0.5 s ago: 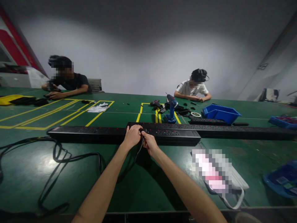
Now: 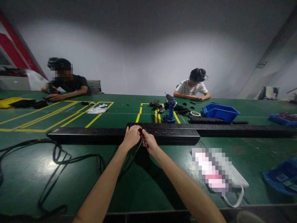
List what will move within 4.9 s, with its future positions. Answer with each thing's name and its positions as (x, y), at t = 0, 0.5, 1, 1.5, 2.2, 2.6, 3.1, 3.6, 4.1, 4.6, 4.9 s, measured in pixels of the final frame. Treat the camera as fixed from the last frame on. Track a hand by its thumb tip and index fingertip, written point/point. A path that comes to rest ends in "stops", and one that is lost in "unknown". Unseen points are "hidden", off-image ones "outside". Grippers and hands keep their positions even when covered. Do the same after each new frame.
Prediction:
black plug with power cord: (141, 131) (141, 131) (141, 131) (141, 131) (141, 131) (142, 131) (148, 129) (150, 141) (151, 143) stops
left hand: (138, 132)/(142, 129) (138, 132)/(142, 129) (138, 132)/(142, 129) (138, 132)/(142, 128) (138, 132)/(142, 128) (138, 132)/(142, 128) (138, 132)/(142, 130) (138, 131)/(143, 130) (139, 131)/(143, 130) (139, 131)/(144, 130) (146, 135)/(145, 130)
right hand: (142, 129)/(144, 137) (142, 130)/(145, 136) (141, 131)/(144, 138) (142, 129)/(143, 136) (141, 129)/(144, 137) (142, 131)/(144, 138) (146, 130)/(151, 138) (149, 142)/(152, 149) (150, 144)/(154, 151) (174, 128)/(175, 132) (189, 129)/(192, 128)

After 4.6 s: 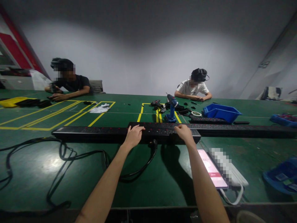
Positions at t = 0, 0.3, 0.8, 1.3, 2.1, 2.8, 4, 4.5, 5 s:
long black power strip: (125, 133) (124, 134) (124, 133) (123, 134) (122, 133) (120, 133) stops
left hand: (141, 130)/(145, 129) (148, 134)/(146, 129) (147, 137)/(146, 129) (146, 137)/(145, 129) (143, 137)/(138, 126) (143, 137)/(138, 128) (142, 136)/(135, 127) (142, 136)/(135, 126) (142, 136)/(134, 124)
right hand: (175, 128)/(176, 131) (189, 128)/(193, 128) (188, 130)/(195, 129) (188, 130)/(194, 129) (184, 130)/(190, 129) (182, 130)/(188, 129) (181, 126)/(182, 126) (182, 127)/(180, 127) (181, 128)/(179, 127)

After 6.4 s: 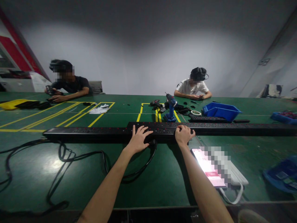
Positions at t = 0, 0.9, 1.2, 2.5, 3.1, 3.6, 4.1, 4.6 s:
black plug with power cord: (153, 143) (151, 139) (144, 130) (138, 129) (140, 130) (140, 130) (141, 130) (143, 131)
left hand: (148, 143)/(153, 131) (152, 140)/(156, 137) (147, 132)/(148, 127) (142, 129)/(142, 125) (143, 130)/(143, 126) (144, 131)/(144, 126) (144, 131)/(145, 127) (144, 131)/(148, 127)

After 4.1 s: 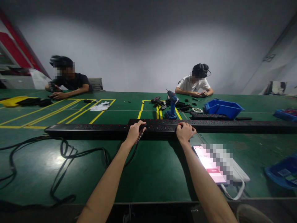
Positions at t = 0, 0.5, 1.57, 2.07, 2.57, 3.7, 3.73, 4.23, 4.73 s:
left hand: (145, 128)/(146, 124) (146, 128)/(149, 124) (146, 128)/(144, 124) (144, 129)/(144, 124) (145, 128)/(141, 118) (155, 120)/(153, 119) (155, 120)/(153, 119) (155, 120)/(153, 118) (149, 115)/(150, 112)
right hand: (181, 125)/(179, 124) (181, 125)/(179, 124) (172, 124)/(170, 123) (147, 117)/(144, 117) (142, 117)/(144, 117) (142, 123)/(143, 119) (143, 124)/(143, 119) (143, 125)/(143, 119) (143, 119)/(145, 117)

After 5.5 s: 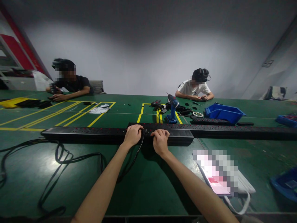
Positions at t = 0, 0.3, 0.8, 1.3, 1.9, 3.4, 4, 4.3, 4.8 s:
right hand: (156, 136)/(151, 135) (152, 137)/(149, 139) (152, 137)/(149, 141) (151, 138)/(149, 142) (148, 142)/(145, 145) (148, 139)/(145, 138) (144, 131)/(146, 138) stops

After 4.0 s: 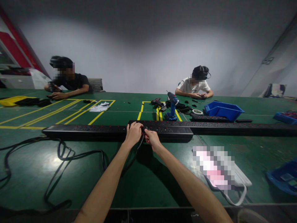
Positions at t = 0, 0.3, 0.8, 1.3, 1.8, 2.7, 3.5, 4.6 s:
black plug with power cord: (144, 129) (144, 129) (143, 128) (144, 130) (144, 129) (145, 128) (144, 128) (151, 134)
right hand: (145, 128)/(146, 136) (144, 128)/(147, 135) (143, 129)/(147, 136) (142, 132)/(146, 138) (142, 132)/(146, 138) (143, 131)/(146, 137) (143, 131)/(146, 136) (152, 142)/(155, 144)

